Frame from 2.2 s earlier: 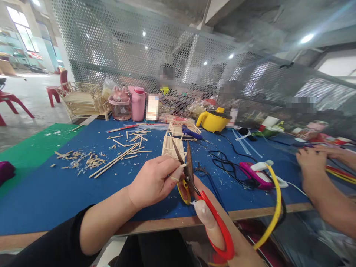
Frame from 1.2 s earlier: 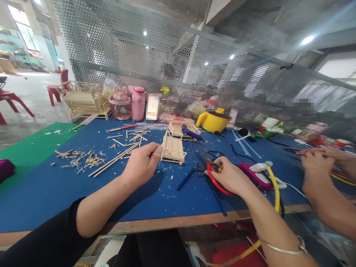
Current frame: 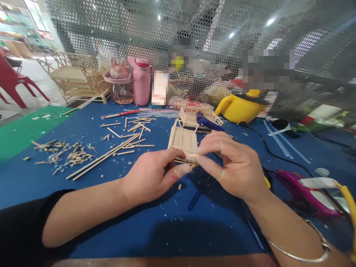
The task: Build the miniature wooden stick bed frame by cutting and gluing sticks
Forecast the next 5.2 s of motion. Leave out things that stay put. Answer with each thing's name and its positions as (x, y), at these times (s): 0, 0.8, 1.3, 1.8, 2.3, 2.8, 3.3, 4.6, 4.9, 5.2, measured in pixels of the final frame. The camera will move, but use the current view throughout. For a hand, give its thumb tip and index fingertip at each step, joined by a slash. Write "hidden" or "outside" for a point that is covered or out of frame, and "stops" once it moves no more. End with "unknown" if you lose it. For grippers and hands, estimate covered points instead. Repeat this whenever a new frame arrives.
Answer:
short wooden stick: (188, 156) (181, 148) (179, 148) (186, 153) stops
left hand: (183, 163)/(181, 160) (179, 155)/(168, 125) (179, 155)/(169, 127) (181, 156)/(170, 128) (178, 156)/(172, 131) (179, 155)/(173, 131) (178, 155)/(174, 132) (181, 157)/(174, 132) (182, 157)/(174, 132) (182, 153)/(173, 133)
right hand: (195, 154)/(196, 156) (188, 144)/(186, 149) (185, 147)/(183, 154) (177, 155)/(184, 158) (181, 155)/(183, 157) (184, 155)/(184, 156) (184, 155)/(188, 136) (184, 153)/(187, 137) (184, 154)/(185, 139) (201, 147)/(199, 130)

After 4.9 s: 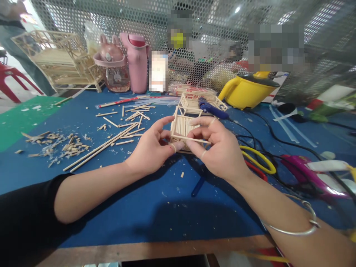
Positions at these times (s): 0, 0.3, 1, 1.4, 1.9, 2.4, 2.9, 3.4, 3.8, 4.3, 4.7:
short wooden stick: (191, 139) (190, 138) (188, 139) (188, 140) (186, 137) (182, 138) stops
left hand: (185, 143)/(175, 118) (185, 139)/(175, 119) (183, 140)/(175, 120) (181, 143)/(175, 121) (177, 143)/(173, 119) (176, 144)/(173, 119) (174, 149)/(171, 115) (175, 147)/(172, 115) (175, 144)/(173, 117) (175, 145)/(172, 117) (165, 141)/(171, 114)
right hand: (187, 141)/(188, 124) (206, 132)/(204, 113) (219, 130)/(209, 126) (217, 117)/(209, 109) (188, 145)/(184, 129) (180, 143)/(181, 126) (179, 141)/(181, 124) (183, 143)/(180, 123) (195, 147)/(190, 110) (182, 144)/(183, 120) (182, 141)/(183, 118)

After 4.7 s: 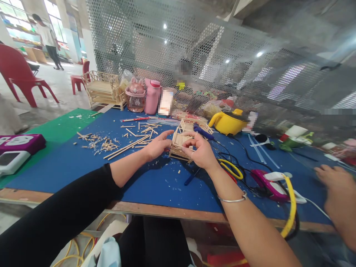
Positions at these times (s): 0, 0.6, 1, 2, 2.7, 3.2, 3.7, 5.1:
short wooden stick: (181, 146) (181, 147) (183, 148) (183, 146) (186, 142) (185, 143) (188, 141) (181, 151)
left hand: (171, 147)/(175, 132) (176, 150)/(174, 131) (176, 149)/(174, 132) (178, 148)/(175, 133) (172, 146)/(171, 126) (178, 147)/(173, 128) (178, 149)/(178, 129) (180, 155)/(178, 160)
right hand: (181, 148)/(182, 135) (183, 149)/(183, 135) (184, 152)/(184, 134) (185, 149)/(181, 145) (186, 143)/(184, 141) (184, 145)/(184, 140) (189, 145)/(188, 136) (182, 154)/(181, 133)

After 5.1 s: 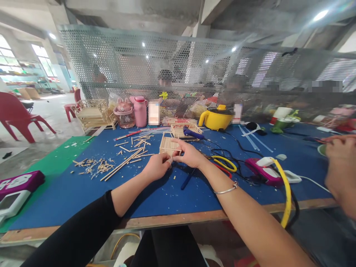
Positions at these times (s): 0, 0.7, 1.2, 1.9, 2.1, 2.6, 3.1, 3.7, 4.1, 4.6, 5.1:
scissors with red and yellow handles: (220, 165) (220, 165) (220, 165) (216, 162) (225, 163) (179, 169) (175, 176) (177, 176) (181, 175) stops
short wooden stick: (171, 156) (169, 156) (174, 155) (169, 154) (169, 153) (172, 150) (171, 154) (171, 154) (172, 154) (175, 163) (173, 163)
left hand: (172, 161)/(170, 166) (168, 154)/(168, 162) (174, 154)/(174, 162) (172, 152)/(171, 159) (172, 151)/(172, 157) (170, 153)/(173, 156) (170, 157)/(172, 162) (170, 157)/(172, 161) (171, 155)/(171, 165) (176, 160)/(177, 169) (173, 157)/(172, 168)
right hand: (173, 159)/(169, 140) (169, 155)/(167, 155) (178, 150)/(174, 150) (219, 166)/(220, 153) (217, 168)/(217, 155) (172, 172)/(172, 157) (169, 177)/(166, 160) (169, 179)/(168, 167) (172, 180)/(175, 168) (172, 179)/(178, 177) (170, 178)/(177, 179)

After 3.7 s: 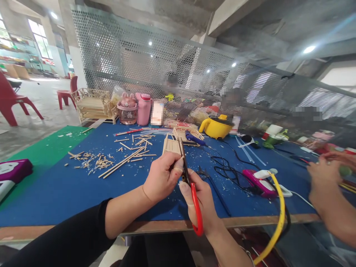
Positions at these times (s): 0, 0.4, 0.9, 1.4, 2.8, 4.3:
scissors with red and yellow handles: (189, 182) (190, 181) (190, 183) (188, 182) (209, 172) (217, 171)
short wooden stick: (181, 158) (182, 159) (184, 168) (183, 167) (185, 161) (177, 142)
left hand: (180, 161)/(181, 166) (181, 159)/(179, 169) (186, 165)/(186, 174) (184, 162)/(181, 173) (186, 161)/(184, 175) (175, 144)/(171, 153)
right hand: (178, 184)/(175, 171) (179, 185)/(182, 173) (179, 184)/(184, 182) (177, 182)/(182, 185) (194, 171)/(198, 161) (179, 144)/(177, 143)

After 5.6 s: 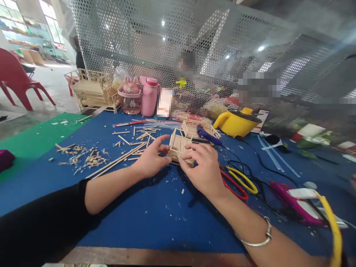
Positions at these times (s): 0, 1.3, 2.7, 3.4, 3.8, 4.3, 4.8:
short wooden stick: (177, 151) (179, 154) (182, 155) stops
left hand: (170, 161)/(170, 138) (177, 158)/(175, 139) (176, 157)/(173, 139) (178, 159)/(173, 140) (175, 162)/(172, 137) (176, 161)/(172, 137) (177, 160)/(172, 137)
right hand: (183, 157)/(183, 161) (184, 157)/(181, 154) (180, 155)/(185, 141) stops

